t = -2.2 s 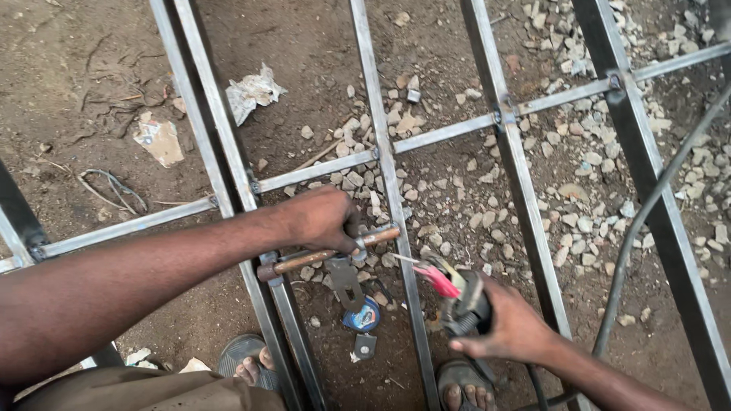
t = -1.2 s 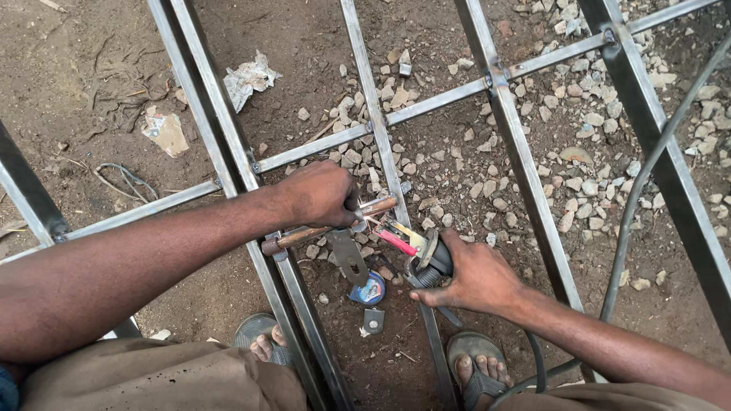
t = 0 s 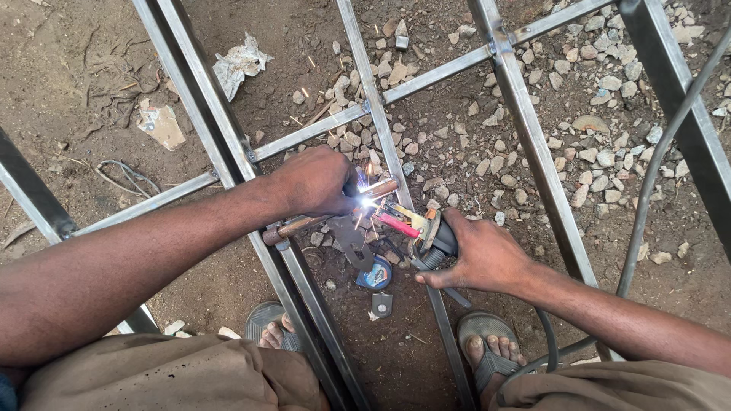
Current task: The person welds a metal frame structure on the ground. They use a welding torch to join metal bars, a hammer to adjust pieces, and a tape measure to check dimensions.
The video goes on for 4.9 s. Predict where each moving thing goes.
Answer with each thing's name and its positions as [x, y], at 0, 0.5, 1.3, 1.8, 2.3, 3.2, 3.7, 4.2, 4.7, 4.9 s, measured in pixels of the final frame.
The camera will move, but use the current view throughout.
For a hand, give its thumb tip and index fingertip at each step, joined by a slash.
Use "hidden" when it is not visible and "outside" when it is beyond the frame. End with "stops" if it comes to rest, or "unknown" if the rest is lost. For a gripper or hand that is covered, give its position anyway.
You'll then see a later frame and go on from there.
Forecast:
welding electrode holder: [433, 241] [435, 244] [515, 226] [501, 166] [479, 196] [437, 185] stops
sliding bolt with slotted hasp: [342, 224] [339, 223] [343, 227] [349, 237] [332, 234] [302, 231] [272, 245] [274, 239] [261, 242] [261, 242]
left hand: [354, 210]/[343, 201] [349, 205]/[332, 201] [352, 209]/[348, 199] [344, 211]/[342, 209] [176, 205]/[172, 204] [161, 364]/[157, 359] [164, 371]/[161, 365] [176, 373]/[176, 366] [188, 355]/[181, 350] [202, 311]/[198, 304]
right hand: [425, 281]/[448, 228] [425, 282]/[446, 226] [497, 273]/[511, 214] [496, 195]/[531, 168] [484, 191]/[509, 170] [349, 255]/[346, 239] [339, 280]/[322, 236] [338, 273]/[328, 225] [338, 271]/[332, 227] [350, 267]/[335, 228]

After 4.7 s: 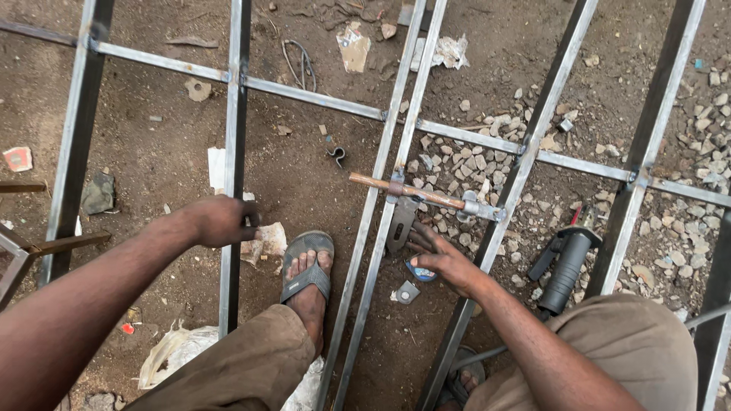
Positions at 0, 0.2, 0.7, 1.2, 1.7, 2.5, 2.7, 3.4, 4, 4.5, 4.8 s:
flat metal tab with hole: [407, 293] [407, 293] [407, 293] [407, 293] [407, 293] hidden hidden [401, 244] [417, 246] [420, 241] [409, 243]
small curved metal bracket: [337, 155] [337, 155] [326, 143] [304, 162] [317, 244] [298, 261] [292, 258] [279, 245] [300, 242] hidden hidden
left hand: [257, 237]/[247, 228] [294, 212]/[288, 204] [313, 169]/[338, 148] [315, 176]/[303, 161] [319, 261]/[332, 234] [293, 270]/[309, 262] [299, 271]/[305, 263] [288, 258]/[296, 251] [312, 258]/[321, 241] [379, 256]/[380, 242] [380, 266]/[379, 252]
right hand: [414, 261]/[420, 223] [420, 265]/[423, 226] [420, 285]/[427, 249] [404, 258]/[426, 227] [420, 278]/[425, 241] [404, 292]/[396, 280] [403, 289]/[391, 276] [404, 246]/[414, 208] [415, 238]/[411, 227] [420, 240]/[414, 228] [411, 250]/[410, 228]

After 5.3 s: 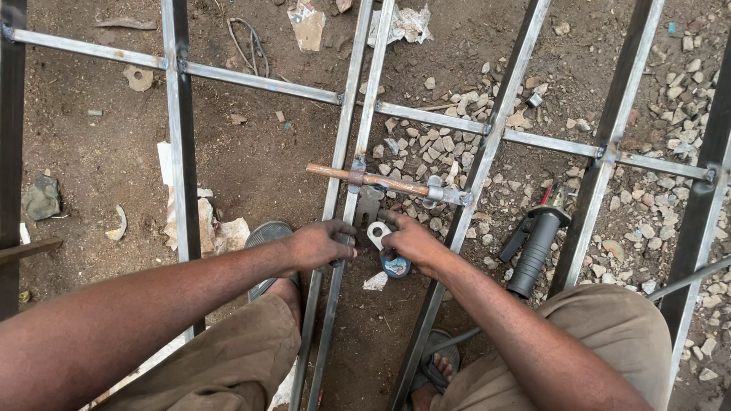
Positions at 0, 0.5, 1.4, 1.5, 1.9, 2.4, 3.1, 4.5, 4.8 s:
blue and white tape measure: [395, 265] [395, 265] [409, 281] [422, 292] hidden hidden [400, 387] [339, 386] [339, 377]
flat metal tab with hole: [379, 234] [386, 238] [401, 225] stops
left hand: [354, 255]/[350, 234] [355, 242]/[351, 250] [352, 241]/[347, 242] [353, 241]/[347, 243] [353, 245]/[348, 245] [363, 248]/[356, 248] [358, 244]/[351, 246] [351, 244]/[344, 245] [351, 243]/[344, 236]
right hand: [384, 245]/[385, 214] [391, 243]/[378, 222] [418, 291]/[398, 264] [435, 299]/[395, 284] outside unknown

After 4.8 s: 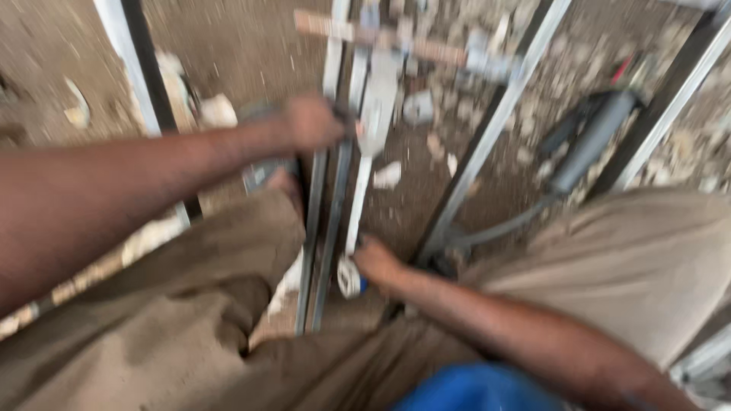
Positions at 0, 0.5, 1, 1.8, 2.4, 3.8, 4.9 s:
sliding bolt with slotted hasp: [384, 66] [389, 99] [391, 103] [384, 114] [381, 113] [381, 103] [389, 79]
blue and white tape measure: [351, 277] [353, 265] [354, 263] [350, 261] [350, 264] [350, 269] [365, 275]
left hand: [364, 133]/[356, 127] [373, 117]/[361, 116] [373, 117]/[360, 125] [374, 130]/[362, 132] [366, 128]/[348, 132] [360, 129]/[345, 131] [387, 115]/[346, 119]
right hand: [349, 258]/[341, 246] [352, 247]/[345, 232] [351, 243]/[344, 231] [349, 242]/[351, 222] [349, 243]/[350, 223] [349, 249]/[349, 227] [367, 254]/[359, 240]

